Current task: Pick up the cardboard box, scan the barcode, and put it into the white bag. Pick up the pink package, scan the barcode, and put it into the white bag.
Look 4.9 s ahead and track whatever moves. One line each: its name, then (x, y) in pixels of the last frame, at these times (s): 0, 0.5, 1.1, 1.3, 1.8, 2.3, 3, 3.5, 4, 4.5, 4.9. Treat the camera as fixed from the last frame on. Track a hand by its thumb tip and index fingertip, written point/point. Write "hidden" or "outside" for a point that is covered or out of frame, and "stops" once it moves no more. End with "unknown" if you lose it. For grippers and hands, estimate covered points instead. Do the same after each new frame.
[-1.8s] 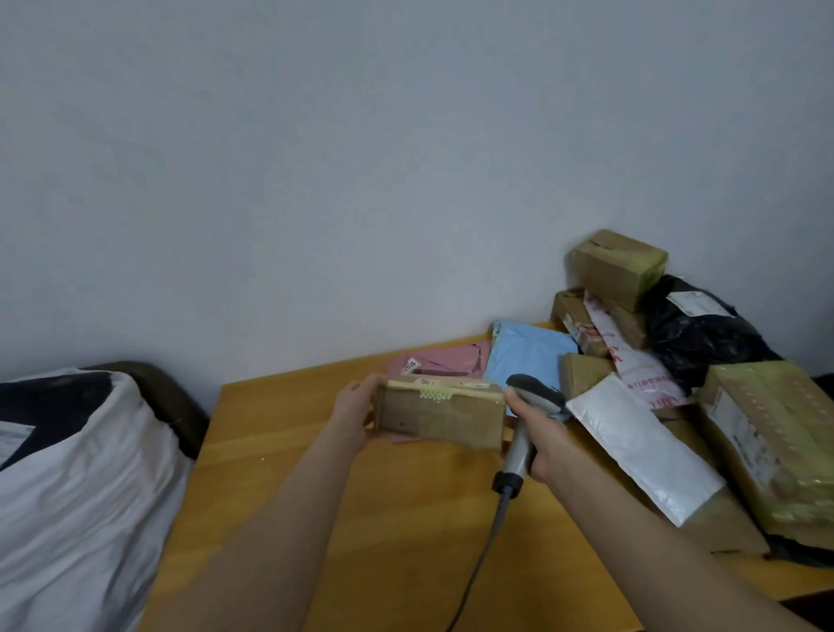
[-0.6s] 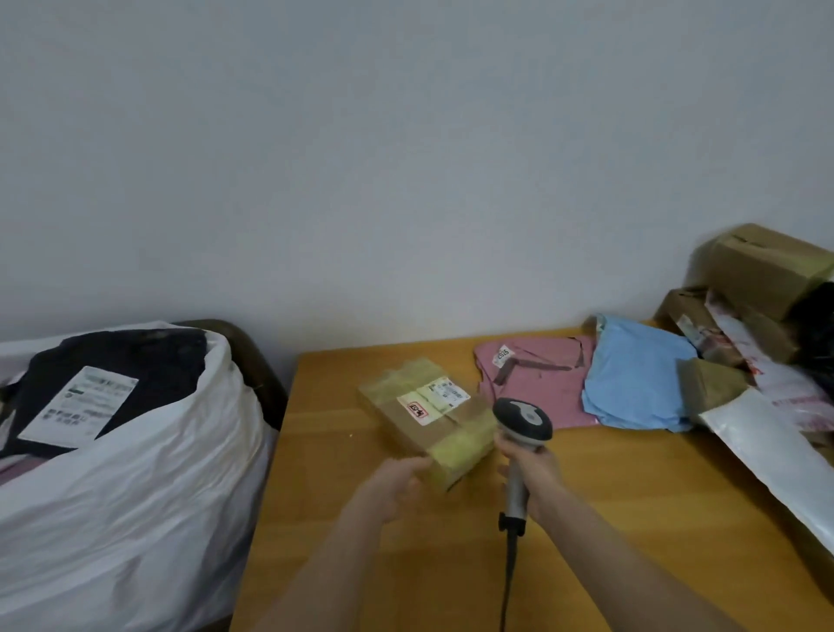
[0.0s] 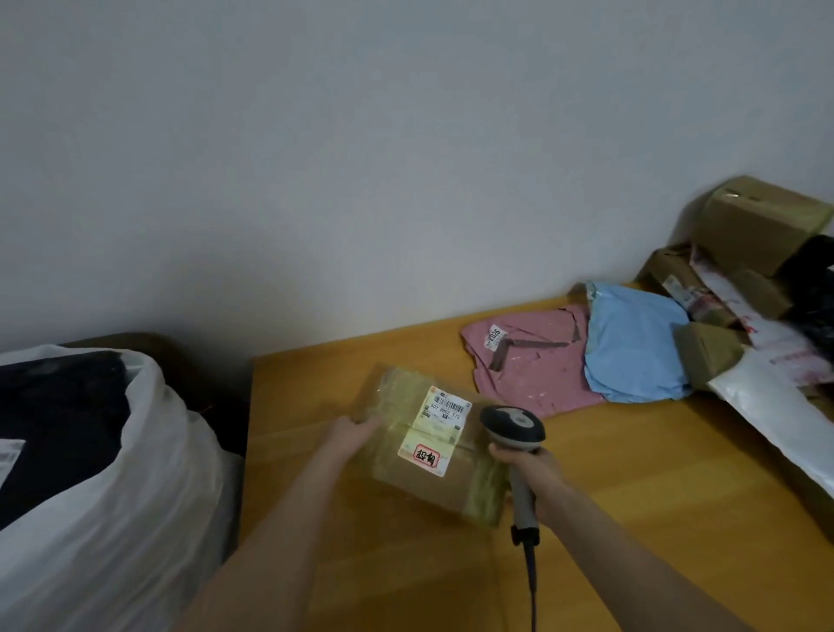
taped cardboard box: (437, 443) (454, 415) (461, 418) (462, 419) (462, 418) (456, 410) outside outside outside outside hidden
corded barcode scanner: (516, 448) (560, 406) (544, 470) (550, 472) (558, 473) (552, 444) outside outside outside (141, 443) (645, 473)
left hand: (384, 417)/(363, 425) (388, 405)/(363, 393) (379, 421)/(354, 397) (384, 423)/(359, 398) (384, 421)/(356, 400) (375, 413)/(346, 396) outside outside outside outside (487, 424)/(481, 396)
right hand: (485, 452)/(497, 449) (523, 411)/(535, 402) (503, 479)/(509, 503) (509, 483)/(514, 514) (518, 486)/(528, 515) (511, 459)/(516, 479) outside outside outside (93, 428)/(108, 448) (608, 450)/(604, 474)

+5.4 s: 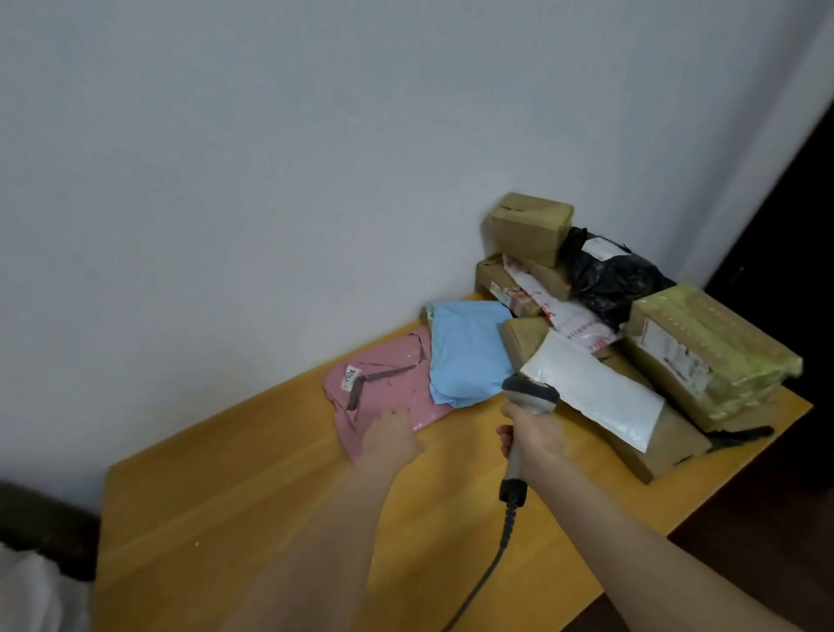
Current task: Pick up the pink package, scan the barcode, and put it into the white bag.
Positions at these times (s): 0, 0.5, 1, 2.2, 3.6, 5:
pink mailer package: (384, 388) (391, 402) (354, 375) (325, 496) (274, 459) (230, 452)
corded barcode scanner: (525, 416) (452, 388) (445, 374) (369, 455) (330, 493) (318, 513)
left hand: (423, 441)/(404, 409) (367, 410)/(357, 420) (315, 363)/(311, 360) (272, 508)/(260, 491) (182, 491)/(181, 490) (127, 501)/(116, 498)
right hand: (501, 408)/(505, 422) (430, 386)/(437, 394) (422, 374)/(425, 387) (349, 472)/(354, 471) (309, 515)/(307, 527) (297, 541)/(300, 552)

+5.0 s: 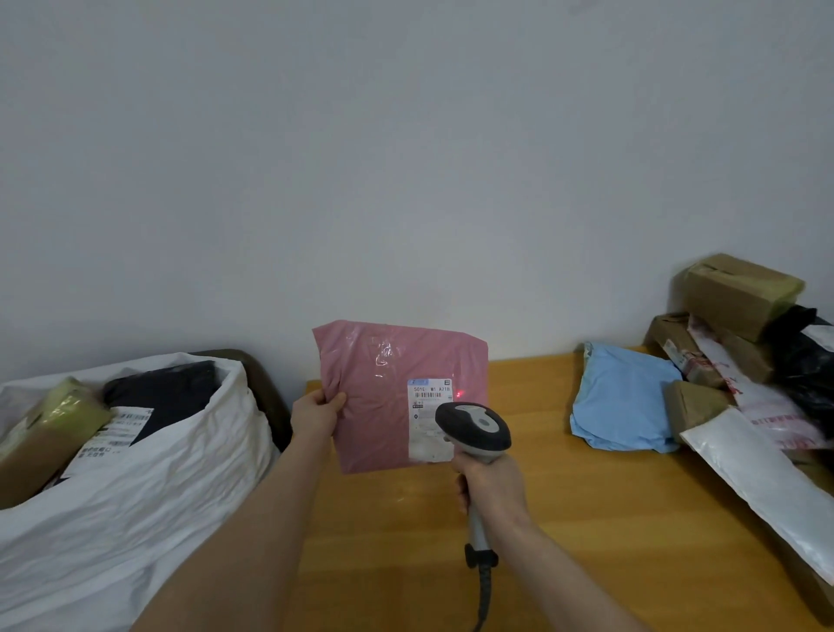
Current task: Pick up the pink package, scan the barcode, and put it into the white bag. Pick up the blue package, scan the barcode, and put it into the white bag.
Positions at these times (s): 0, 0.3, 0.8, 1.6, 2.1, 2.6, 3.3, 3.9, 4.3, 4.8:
pink mailer package: (401, 395) (385, 393) (260, 348) (175, 417) (161, 415) stops
blue mailer package: (624, 399) (624, 399) (624, 399) (624, 399) (624, 399) (624, 399) (605, 381) (517, 416) (492, 443) (502, 482)
corded barcode scanner: (474, 453) (453, 451) (249, 347) (141, 395) (280, 383) (591, 414) (665, 413) (602, 415) (559, 426) (539, 431)
left hand: (342, 395)/(333, 392) (320, 397)/(316, 396) (113, 365)/(113, 361) (6, 369)/outside (221, 355)/(233, 333) (512, 384)/(509, 365) (569, 374)/(563, 375) (484, 451)/(486, 452) (473, 415)/(462, 390) (482, 439)/(468, 441)
right hand: (453, 466)/(455, 474) (431, 469)/(435, 473) (224, 363)/(231, 361) (94, 395)/(138, 394) (262, 379)/(261, 390) (569, 406)/(567, 413) (642, 408)/(640, 413) (579, 413)/(578, 418) (539, 422)/(545, 430) (517, 428)/(520, 433)

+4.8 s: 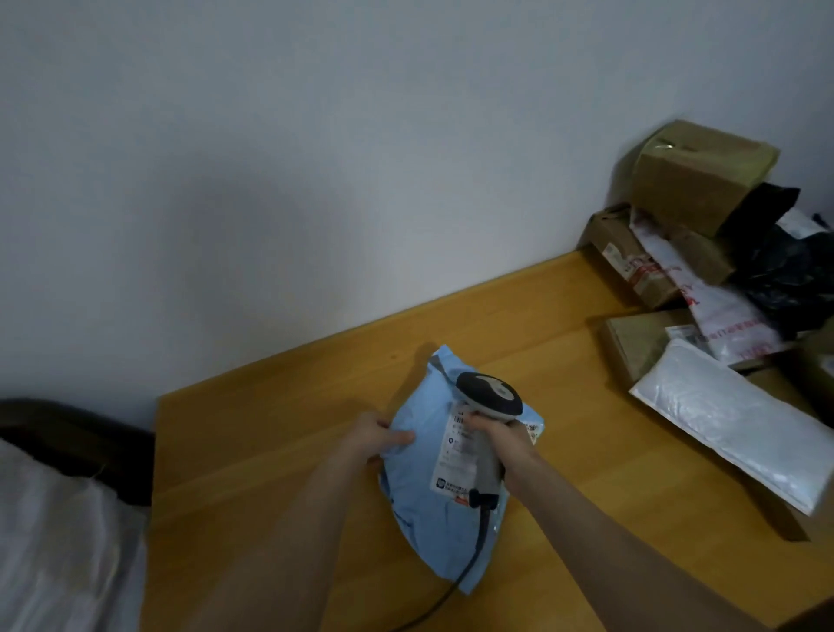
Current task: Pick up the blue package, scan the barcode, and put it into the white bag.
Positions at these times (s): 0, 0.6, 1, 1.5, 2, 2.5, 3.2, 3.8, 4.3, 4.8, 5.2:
blue mailer package: (450, 466) (395, 395) (377, 415) (364, 433) (351, 450) (346, 445) outside outside outside outside outside
corded barcode scanner: (489, 417) (461, 457) (451, 518) (454, 567) (453, 599) (450, 589) outside outside outside outside outside
large white woven bag: (65, 547) (65, 547) (65, 547) (65, 547) (65, 547) (65, 547) (65, 547) (65, 547) (65, 547) (52, 581) (84, 562)
left hand: (418, 436)/(399, 433) (344, 415)/(337, 410) (316, 434)/(307, 420) (299, 452)/(283, 433) (284, 470)/(267, 450) (278, 465)/(257, 444) outside outside outside outside outside
right hand: (461, 420)/(466, 423) (424, 462)/(422, 476) (414, 534)/(410, 551) (416, 594)/(417, 621) (413, 628)/outside (404, 621)/(398, 614) outside outside outside outside outside

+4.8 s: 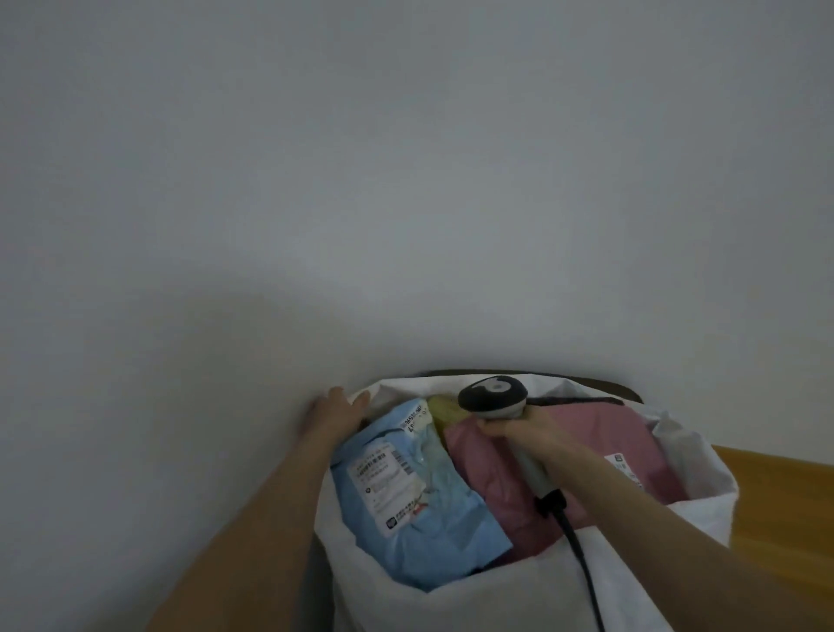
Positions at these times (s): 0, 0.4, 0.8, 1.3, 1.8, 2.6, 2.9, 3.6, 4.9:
corded barcode scanner: (504, 420) (509, 416) (510, 419) (531, 422) (551, 415) (789, 501) outside (736, 441) outside
large white woven bag: (521, 534) (525, 531) (530, 548) (521, 529) (519, 525) (498, 556) (511, 536) (471, 505) (509, 472)
left hand: (368, 391)/(340, 393) (390, 399)/(377, 422) (410, 394)/(396, 412) (424, 334)/(423, 337) (304, 399)/(295, 410) (616, 575)/(604, 552) (621, 503)/(615, 508) (556, 383)/(534, 386) (701, 333)/(695, 336)
right hand: (478, 425)/(483, 417) (479, 422)/(486, 418) (475, 422)/(485, 419) (500, 426)/(507, 421) (517, 421)/(523, 422) (740, 496)/(749, 505) (788, 466)/(803, 482) (701, 446)/(711, 448) (783, 438)/(799, 438)

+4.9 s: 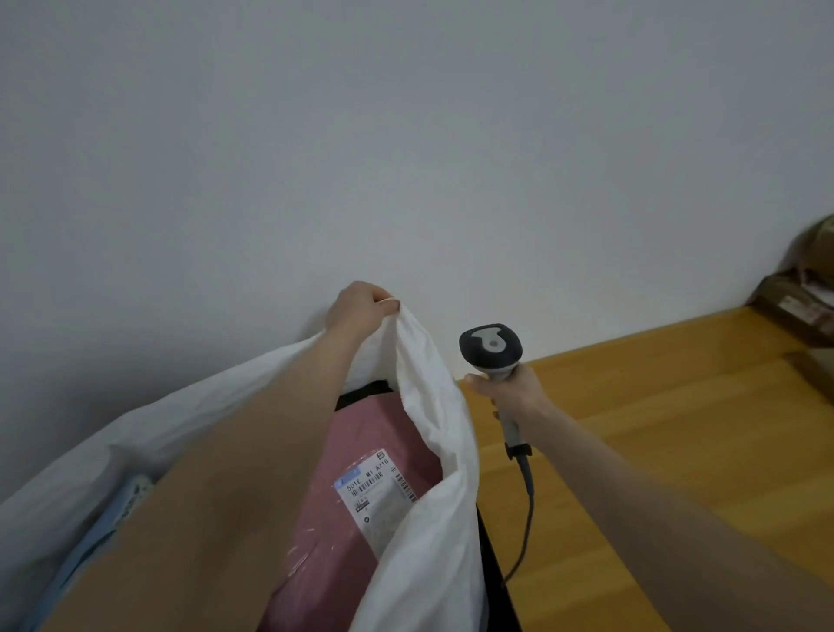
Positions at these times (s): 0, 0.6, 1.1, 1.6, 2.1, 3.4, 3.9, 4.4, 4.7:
corded barcode scanner: (496, 369) (492, 359) (487, 441) (469, 413) (414, 399) (389, 421) (406, 405) (404, 299) (405, 335)
large white woven bag: (300, 495) (306, 608) outside outside (261, 594) (281, 611) (276, 607) (252, 546) (253, 558)
left hand: (396, 304)/(396, 307) (391, 431)/(376, 413) (371, 562)/(340, 563) (173, 529)/(143, 509) outside (12, 553)/(21, 542) (56, 560)/(77, 533) outside outside
right hand: (463, 376)/(478, 368) (458, 376)/(473, 369) (443, 456)/(460, 444) (437, 424)/(459, 424) (412, 429)/(417, 419) (377, 448)/(386, 452) (385, 423)/(398, 434) (377, 330)/(387, 327) (375, 350)/(397, 348)

